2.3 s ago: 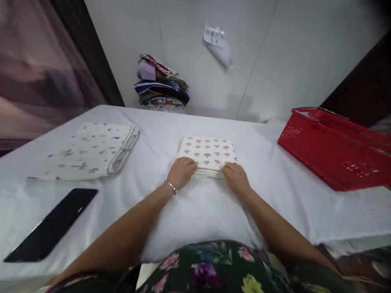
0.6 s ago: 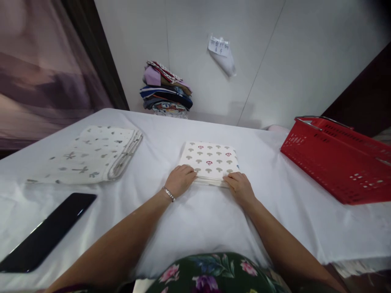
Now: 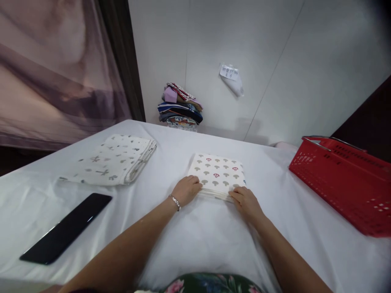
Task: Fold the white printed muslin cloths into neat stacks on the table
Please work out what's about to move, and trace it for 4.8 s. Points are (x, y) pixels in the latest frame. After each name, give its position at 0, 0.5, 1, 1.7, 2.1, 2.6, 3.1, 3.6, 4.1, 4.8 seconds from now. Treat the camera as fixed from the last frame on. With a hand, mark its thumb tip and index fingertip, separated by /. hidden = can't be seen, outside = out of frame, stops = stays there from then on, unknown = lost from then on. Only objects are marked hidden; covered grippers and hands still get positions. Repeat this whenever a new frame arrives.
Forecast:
white muslin cloth with red and grey mushroom print: (217, 175) (217, 175) (217, 175) (217, 175) (217, 175) (220, 169) (217, 166) stops
left hand: (201, 188)/(200, 190) (198, 187)/(195, 191) (207, 180)/(207, 171) (202, 175)/(201, 167) (198, 165)/(190, 163) (201, 162)/(192, 160) (197, 172)/(193, 170) (197, 179)/(194, 174) (197, 179)/(194, 177) (198, 177)/(192, 183)
right hand: (234, 196)/(229, 195) (206, 203)/(205, 184) (210, 196)/(209, 179) (234, 177)/(238, 169) (237, 170)/(246, 168) (236, 163)/(242, 159) (228, 169)/(226, 163) (201, 181)/(198, 176) (202, 180)/(198, 176) (202, 184)/(197, 178)

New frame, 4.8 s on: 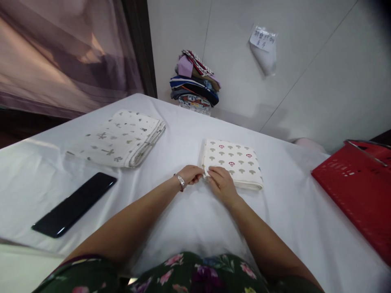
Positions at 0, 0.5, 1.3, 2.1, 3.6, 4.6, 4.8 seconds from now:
left hand: (206, 170)/(199, 176) (202, 170)/(199, 174) (205, 170)/(201, 173) (204, 168)/(200, 172) (209, 171)/(207, 170) (212, 166)/(206, 163) (210, 169)/(206, 164)
right hand: (210, 180)/(206, 173) (217, 172)/(214, 169) (215, 174)/(212, 169) (220, 171)/(218, 169) (216, 171)/(215, 167) (217, 171)/(215, 171) (220, 169)/(219, 169)

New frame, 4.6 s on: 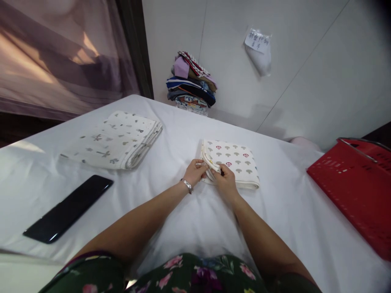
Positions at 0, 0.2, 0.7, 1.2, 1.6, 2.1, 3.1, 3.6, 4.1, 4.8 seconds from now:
right hand: (214, 170)/(213, 171) (218, 169)/(216, 169) (216, 170)/(215, 169) (212, 173)/(211, 174) (217, 170)/(217, 167) (209, 178)/(206, 169) (215, 177)/(212, 172) (251, 185)/(250, 176) (238, 175)/(238, 165) (222, 158)/(224, 151)

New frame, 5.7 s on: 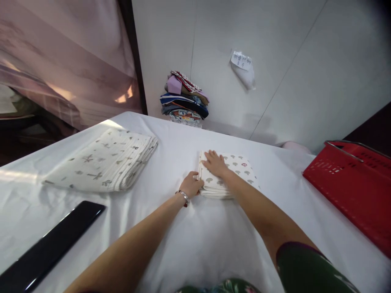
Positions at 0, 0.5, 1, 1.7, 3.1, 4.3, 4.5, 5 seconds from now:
white muslin cloth with red and grey mushroom print: (226, 173) (227, 173) (227, 174) (224, 174) (234, 189) stops
left hand: (202, 183)/(199, 175) (203, 182)/(199, 175) (202, 182)/(198, 174) (212, 189)/(212, 177) (215, 188)/(215, 190) (209, 188)/(211, 187) (209, 188)/(210, 187) (210, 187)/(203, 177)
right hand: (203, 160)/(205, 153) (199, 170)/(199, 163) (205, 195)/(205, 180) (230, 165)/(228, 158) (259, 200)/(257, 201) (217, 171)/(220, 161) (217, 171)/(219, 162) (256, 186)/(262, 179)

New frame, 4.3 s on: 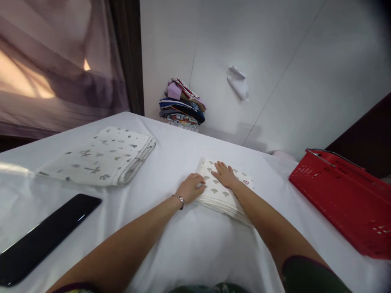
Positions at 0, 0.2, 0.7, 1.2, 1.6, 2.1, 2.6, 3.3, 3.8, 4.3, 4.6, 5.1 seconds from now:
white muslin cloth with red and grey mushroom print: (225, 187) (225, 187) (227, 187) (227, 188) (220, 176) (205, 171) stops
left hand: (204, 186)/(206, 185) (204, 186)/(205, 185) (205, 185)/(198, 177) (205, 184)/(196, 180) (199, 173)/(191, 163) (184, 172)/(176, 165) (193, 170)/(192, 164) (202, 185)/(202, 179) (203, 184)/(202, 181) (204, 186)/(202, 182) (203, 186)/(202, 184) (190, 185)/(193, 180)
right hand: (212, 171)/(215, 163) (212, 172)/(214, 164) (247, 187)/(253, 181) (248, 187)/(250, 183) (243, 170)/(252, 164) (229, 171)/(234, 167) (232, 183)/(232, 176) (233, 184)/(234, 175) (228, 191)/(228, 189) stops

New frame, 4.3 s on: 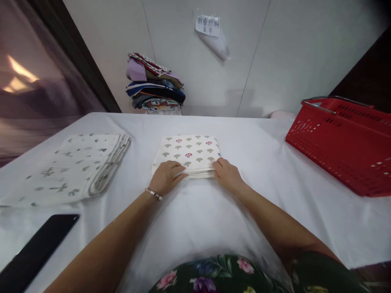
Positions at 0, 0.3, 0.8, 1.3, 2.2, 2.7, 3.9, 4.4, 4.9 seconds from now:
left hand: (186, 174)/(186, 170) (186, 174)/(186, 172) (172, 177)/(174, 170) (166, 177)/(169, 171) (162, 177)/(165, 171) (159, 177)/(164, 171) (169, 178)/(176, 173) (168, 178)/(175, 172) (160, 171)/(159, 164)
right hand: (219, 170)/(215, 169) (218, 172)/(216, 169) (217, 171)/(219, 167) (219, 172)/(218, 166) (221, 172)/(222, 169) (215, 175)/(210, 169) (200, 158)/(201, 153) (189, 148)/(191, 141) (213, 148)/(222, 144)

